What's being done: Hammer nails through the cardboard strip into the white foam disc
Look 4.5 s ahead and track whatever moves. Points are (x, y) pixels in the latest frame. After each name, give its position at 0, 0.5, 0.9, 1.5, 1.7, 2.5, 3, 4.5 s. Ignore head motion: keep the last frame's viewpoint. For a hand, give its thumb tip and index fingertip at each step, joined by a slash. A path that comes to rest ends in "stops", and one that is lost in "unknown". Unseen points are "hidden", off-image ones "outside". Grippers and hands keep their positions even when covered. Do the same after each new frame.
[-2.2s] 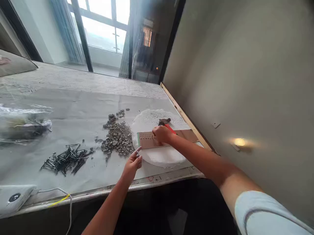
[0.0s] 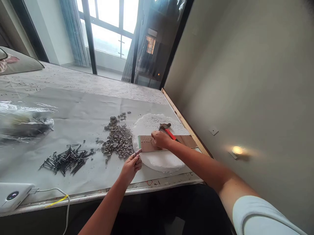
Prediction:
left hand: (141, 156)/(142, 150) (140, 158)/(139, 157) (139, 157)/(141, 151) (140, 157)/(141, 151) (140, 157)/(141, 151) (140, 159)/(140, 157) (140, 158)/(141, 151) (140, 159)/(139, 157)
right hand: (154, 137)/(153, 137) (139, 159)/(140, 160) (152, 142)/(152, 144) (151, 142)/(152, 142) (149, 140)/(151, 141) (139, 158)/(140, 158) (149, 143)/(148, 144) (140, 160)/(140, 161)

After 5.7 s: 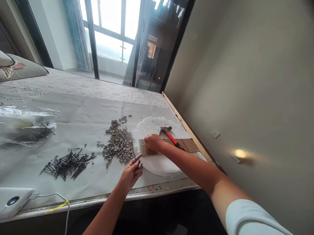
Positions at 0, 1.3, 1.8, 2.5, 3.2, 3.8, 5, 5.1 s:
claw hammer with red and black handle: (176, 143) (176, 143) (176, 143) (176, 143) (176, 143) (176, 143) (180, 139) (181, 139)
small bunch of dark nails: (137, 163) (135, 165) (135, 166) (136, 165) (142, 182) (135, 174) (120, 169) (121, 169)
dark metal nail: hidden hidden (142, 145) (143, 138) hidden hidden hidden hidden
left hand: (140, 162)/(142, 155) (140, 163)/(141, 155) (140, 163)/(141, 155) (139, 162)/(141, 155) (146, 178)/(142, 176) (134, 174)/(133, 167) (116, 169)/(116, 167) (115, 170)/(116, 168)
right hand: (145, 144)/(146, 144) (145, 146)/(145, 148) (144, 145)/(144, 145) (144, 137)/(142, 139) unknown

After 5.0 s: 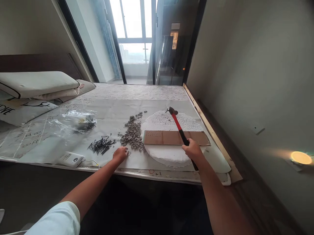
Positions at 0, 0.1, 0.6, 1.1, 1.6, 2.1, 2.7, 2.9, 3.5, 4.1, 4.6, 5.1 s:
claw hammer with red and black handle: (181, 131) (180, 130) (175, 132) (177, 132) (175, 131) (172, 131) (171, 132) (170, 133) (165, 137) (160, 144) (156, 144) (153, 146)
dark metal nail: hidden hidden hidden (137, 135) (141, 133) (145, 132) (145, 133) (145, 133) (146, 134) (147, 134) (146, 136) (146, 137)
left hand: (127, 152)/(128, 150) (126, 152)/(128, 151) (127, 147)/(127, 147) (136, 133)/(137, 132) unknown
right hand: (183, 146)/(184, 144) (181, 146)/(181, 145) (175, 151)/(177, 147) (175, 150)/(178, 147) (174, 147)/(177, 146) (170, 148)/(174, 147) (170, 149)/(173, 148) (169, 151)/(172, 149) (166, 154)/(168, 153) (163, 165)/(163, 161) (160, 166)/(160, 160) (159, 167)/(157, 162)

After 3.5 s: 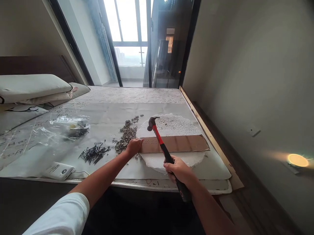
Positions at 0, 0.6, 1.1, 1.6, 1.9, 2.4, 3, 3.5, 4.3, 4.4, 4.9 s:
claw hammer with red and black handle: (162, 145) (155, 154) (151, 154) (148, 156) (146, 159) (150, 154) (149, 160) (153, 160) (166, 162) stops
dark metal nail: hidden hidden hidden hidden hidden hidden hidden hidden (114, 160) (116, 157) (131, 144)
left hand: (143, 140)/(140, 146) (143, 141)/(141, 145) (143, 142)/(141, 147) (143, 143)/(141, 147) (143, 143)/(142, 147) (144, 143)/(142, 147) (137, 150)/(134, 152) (126, 149)/(127, 150) (118, 160)/(113, 162) (116, 156)/(114, 157) (130, 141)/(131, 143)
right hand: (164, 166)/(166, 163) (161, 179)/(161, 174) (157, 180)/(157, 172) (156, 182)/(154, 175) (155, 182)/(155, 175) (156, 182)/(154, 175) (154, 185)/(154, 178) (156, 187)/(156, 181) (168, 189)/(169, 182) stops

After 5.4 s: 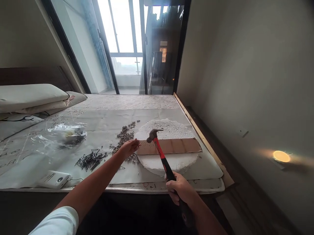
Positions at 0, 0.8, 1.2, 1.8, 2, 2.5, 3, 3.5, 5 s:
claw hammer with red and black handle: (164, 159) (165, 159) (166, 159) (166, 160) (165, 161) (156, 160) (149, 155) (147, 159) (154, 164)
left hand: (137, 139)/(138, 142) (140, 139)/(137, 147) (142, 141)/(138, 146) (143, 142)/(138, 148) (143, 143)/(139, 149) (143, 145)/(140, 148) (143, 146)/(141, 149) (143, 146)/(142, 149) (110, 171)/(104, 174)
right hand: (167, 185)/(166, 179) (171, 185)/(168, 179) (170, 185)/(169, 179) (170, 186)/(169, 179) (169, 186)/(167, 180) (162, 184)/(162, 179) (155, 182)/(153, 176) (154, 185)/(153, 178) (157, 189)/(158, 184)

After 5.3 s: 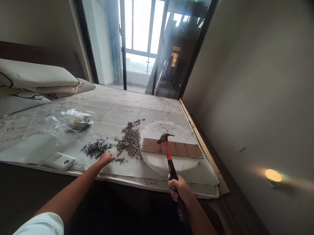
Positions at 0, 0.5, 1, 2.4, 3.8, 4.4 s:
claw hammer with red and black handle: (170, 161) (175, 159) (177, 159) (174, 161) (157, 156) (159, 157)
dark metal nail: (114, 158) (136, 141) (150, 137) (151, 142) (151, 143) (148, 143)
left hand: (118, 157)/(113, 159) (136, 136)/(136, 141) (150, 135)/(146, 141) (152, 141)/(147, 144) (152, 142)/(148, 146) (148, 144)/(144, 146)
right hand: (169, 182)/(170, 179) (176, 182)/(175, 177) (179, 183)/(177, 177) (176, 185)/(174, 180) (164, 179)/(163, 173) (164, 181)/(162, 175)

